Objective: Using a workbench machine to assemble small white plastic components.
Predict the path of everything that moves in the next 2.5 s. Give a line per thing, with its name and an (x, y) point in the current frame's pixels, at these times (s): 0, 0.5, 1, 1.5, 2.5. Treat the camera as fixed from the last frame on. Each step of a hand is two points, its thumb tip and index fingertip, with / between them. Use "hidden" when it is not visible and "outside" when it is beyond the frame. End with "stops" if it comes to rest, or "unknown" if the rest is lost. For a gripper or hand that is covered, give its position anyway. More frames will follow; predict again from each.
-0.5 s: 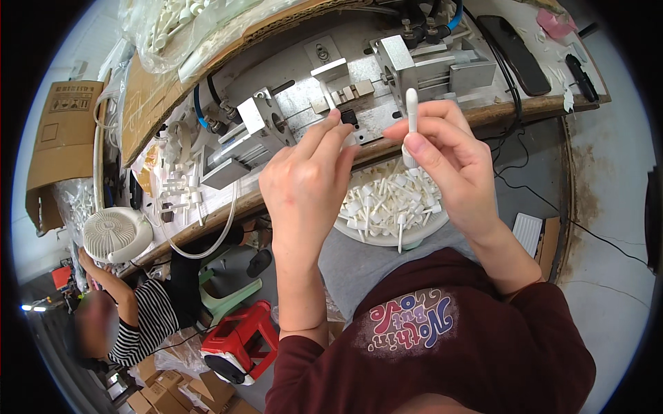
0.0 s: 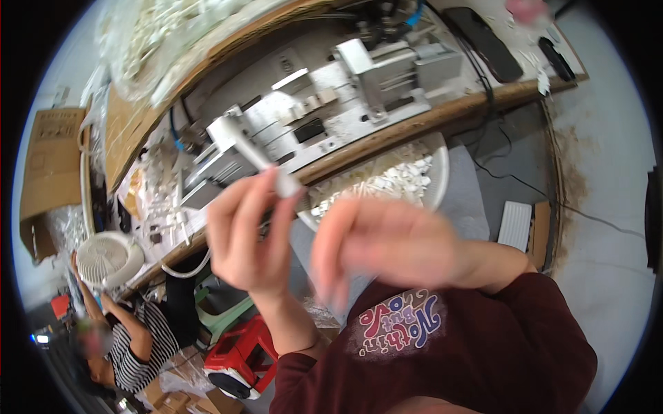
white plastic stem component with cylindrical end: (264, 166) (291, 148) (305, 130) (298, 139) hidden
left hand: (288, 189)/(266, 170) (305, 179)/(298, 158) (314, 155)/(306, 134) (311, 155)/(302, 133) (377, 255)/(379, 222)
right hand: (344, 252)/(297, 252) outside outside (504, 68)/(511, 61) (542, 28)/(552, 25)

